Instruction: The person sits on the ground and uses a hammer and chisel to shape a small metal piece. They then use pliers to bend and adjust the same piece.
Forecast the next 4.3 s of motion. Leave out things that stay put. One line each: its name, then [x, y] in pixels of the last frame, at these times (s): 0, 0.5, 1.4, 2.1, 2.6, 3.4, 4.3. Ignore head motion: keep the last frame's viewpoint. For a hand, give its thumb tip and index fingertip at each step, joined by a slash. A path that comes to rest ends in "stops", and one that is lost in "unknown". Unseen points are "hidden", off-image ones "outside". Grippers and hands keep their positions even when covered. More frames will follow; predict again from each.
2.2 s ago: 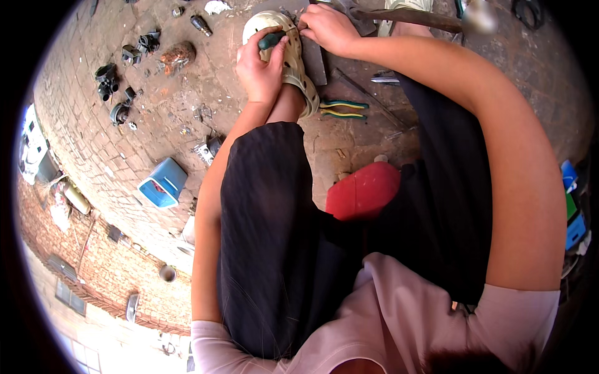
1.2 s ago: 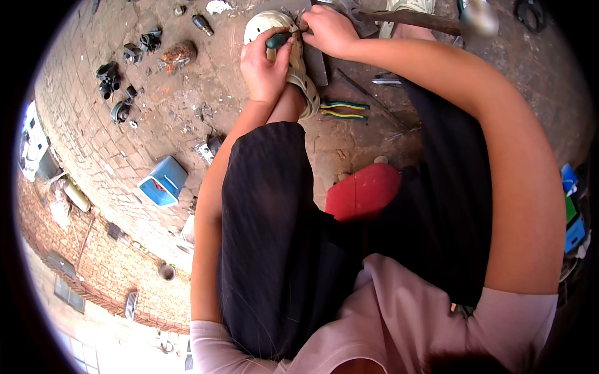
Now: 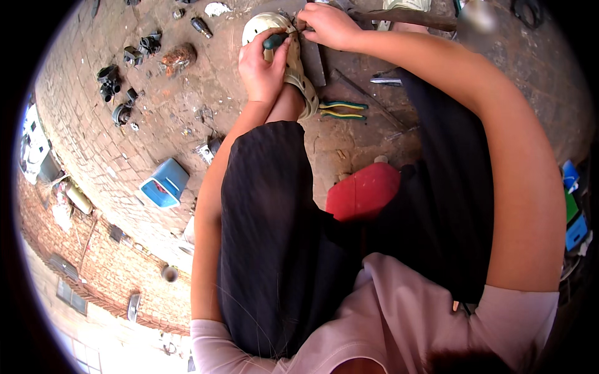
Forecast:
green-handled screwdriver: [276, 40] [275, 36] [293, 30] [284, 50] [293, 37] [279, 33] [191, 89]
small metal piece: [299, 26] [298, 25] [286, 27] [274, 21] [292, 25] [288, 31] hidden
orange-handled scissors: [386, 79] [386, 79] [386, 79] [386, 79] [386, 79] [386, 79] [425, 78]
left hand: [290, 40]/[281, 31] [287, 37]/[276, 28] [281, 36]/[283, 31] [274, 37]/[261, 38] [293, 36]/[285, 38] [283, 36]/[284, 39] [197, 80]/[200, 84]
right hand: [305, 32]/[305, 26] [305, 31]/[305, 24] [303, 23]/[289, 15] [287, 22]/[275, 12] [299, 30]/[296, 27] [289, 36]/[291, 33] [427, 96]/[431, 84]

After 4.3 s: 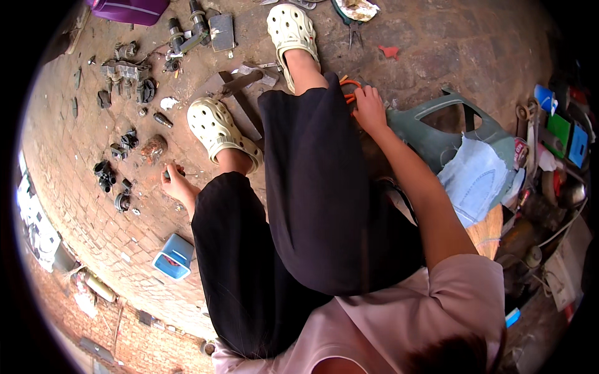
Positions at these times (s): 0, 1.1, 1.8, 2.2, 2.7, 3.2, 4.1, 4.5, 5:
green-handled screwdriver: [174, 172] [271, 292] stops
small metal piece: hidden [216, 362] outside [298, 373] [287, 362] [298, 366] [287, 357] [282, 363] [277, 358]
orange-handled scissors: [348, 92] [456, 225] [336, 366] [331, 357] [319, 338] [322, 340] [316, 336] [312, 348] [308, 351]
left hand: [171, 164]/[174, 166] [218, 365]/[215, 361] outside [302, 371]/outside [285, 361]/[285, 364] [294, 363]/[295, 369] [284, 353]/[281, 361] [281, 362]/[280, 364] [277, 356]/[276, 361]
right hand: [359, 106]/[358, 94] [407, 231]/[421, 200] [328, 345]/[345, 340] [329, 331]/[347, 334] [322, 314]/[334, 313] [319, 306]/[330, 316] [313, 316]/[324, 306] [316, 322]/[327, 319] [318, 326]/[326, 322]

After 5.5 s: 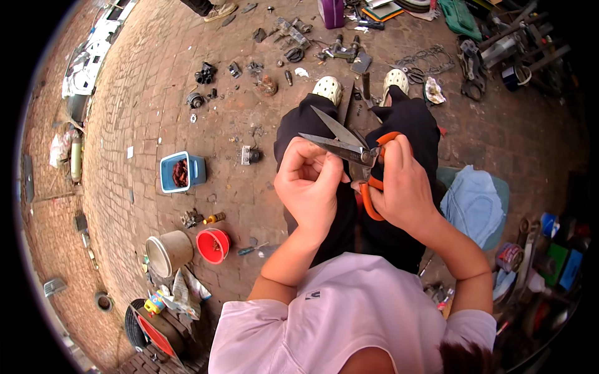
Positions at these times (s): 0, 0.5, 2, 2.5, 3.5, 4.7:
small metal piece: [330, 152] [329, 151] [324, 151] [328, 139] [364, 156] [374, 157]
orange-handled scissors: [366, 157] [365, 154] [355, 158] [358, 152] [421, 107] [445, 129]
left hand: [333, 151]/[329, 152] [333, 151]/[330, 148] [323, 149]/[323, 154] [329, 144]/[326, 143] [360, 164]/[360, 157] [364, 164]/[366, 153]
right hand: [356, 184]/[384, 152] [359, 182]/[385, 147] [352, 185]/[375, 153] [358, 175]/[378, 150] [375, 153]/[392, 150] [382, 156]/[395, 155]

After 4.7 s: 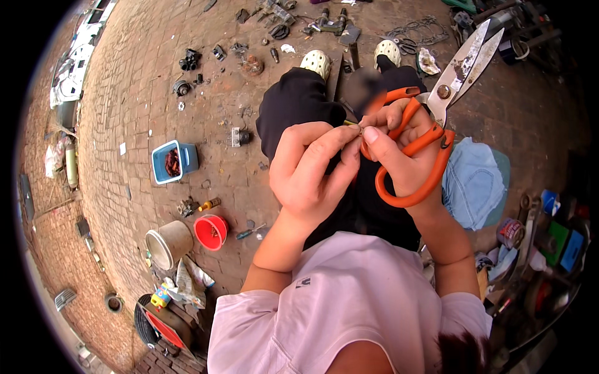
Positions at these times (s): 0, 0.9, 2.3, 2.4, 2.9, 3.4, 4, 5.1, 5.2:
small metal piece: [360, 130] [303, 126] [298, 117] [301, 116] [313, 126] [300, 123] [313, 111] [321, 112] [320, 112]
orange-handled scissors: [441, 96] [354, 129] [346, 124] [347, 123] [348, 131] [342, 130] [354, 122] [361, 121] [360, 121]
left hand: [350, 138]/[350, 126] [299, 123]/[299, 135] [295, 114]/[295, 123] [299, 114]/[297, 122] [305, 122]/[303, 126] [298, 119]/[296, 125] [307, 117]/[305, 120] [309, 115]/[307, 117] [307, 117]/[309, 116]
right hand: [369, 128]/[385, 126] [329, 149]/[372, 123] [336, 143]/[362, 119] [336, 144]/[363, 119] [324, 161]/[357, 124] [322, 156]/[352, 125] [335, 144]/[372, 111] [348, 144]/[385, 109] [347, 146]/[382, 112]

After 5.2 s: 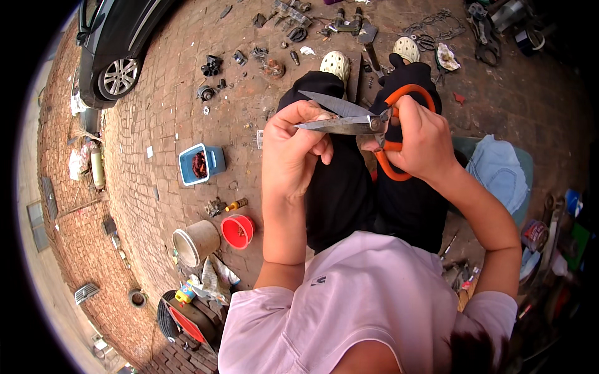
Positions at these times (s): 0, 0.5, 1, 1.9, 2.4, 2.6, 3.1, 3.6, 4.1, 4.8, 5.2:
small metal piece: [333, 117] [327, 103] [335, 112] [336, 111] [333, 111] [332, 108] [334, 108] [332, 107] [328, 105] stops
orange-handled scissors: [375, 123] [388, 99] [377, 121] [377, 118] [374, 117] [374, 115] [374, 113] stops
left hand: [320, 122]/[323, 121] [317, 102]/[319, 109] [322, 116]/[322, 111] [319, 116]/[323, 114] [315, 115]/[321, 111] [316, 113]/[321, 111] [317, 107]/[324, 108] [317, 104]/[321, 110] [312, 103]/[316, 105] stops
right hand: [363, 149]/[397, 114] [365, 133]/[394, 115] [364, 146]/[401, 111] [367, 142]/[402, 106] [364, 140]/[397, 103] [364, 139]/[397, 102] [364, 135]/[395, 97] [362, 135]/[394, 96] [361, 132]/[389, 93] [369, 133]/[388, 95] [367, 133]/[390, 98]

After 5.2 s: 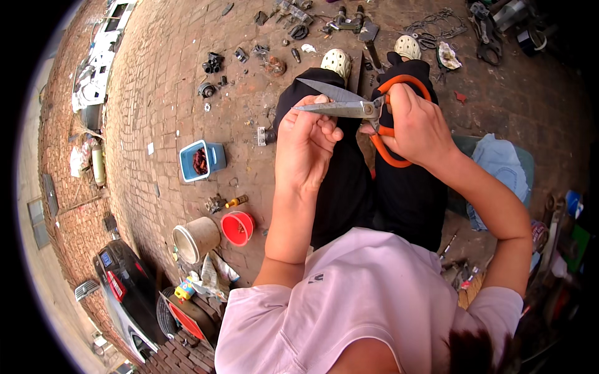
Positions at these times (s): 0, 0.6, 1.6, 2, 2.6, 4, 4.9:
small metal piece: [330, 100] [336, 100] [357, 118] [341, 117] [341, 118] [340, 119] [337, 121]
orange-handled scissors: [371, 109] [410, 81] [401, 84] [393, 99] [380, 124] [375, 123] [374, 125]
left hand: [316, 104]/[320, 102] [324, 99]/[328, 102] [353, 124]/[350, 120] [340, 124]/[339, 128] [335, 135]/[338, 126] [336, 130]/[335, 125] [332, 129]/[332, 129]
right hand: [368, 131]/[391, 97] [372, 107]/[391, 115] [363, 119]/[383, 106] [364, 132]/[390, 110] [366, 146]/[400, 112] [360, 146]/[390, 107] [363, 145]/[387, 108]

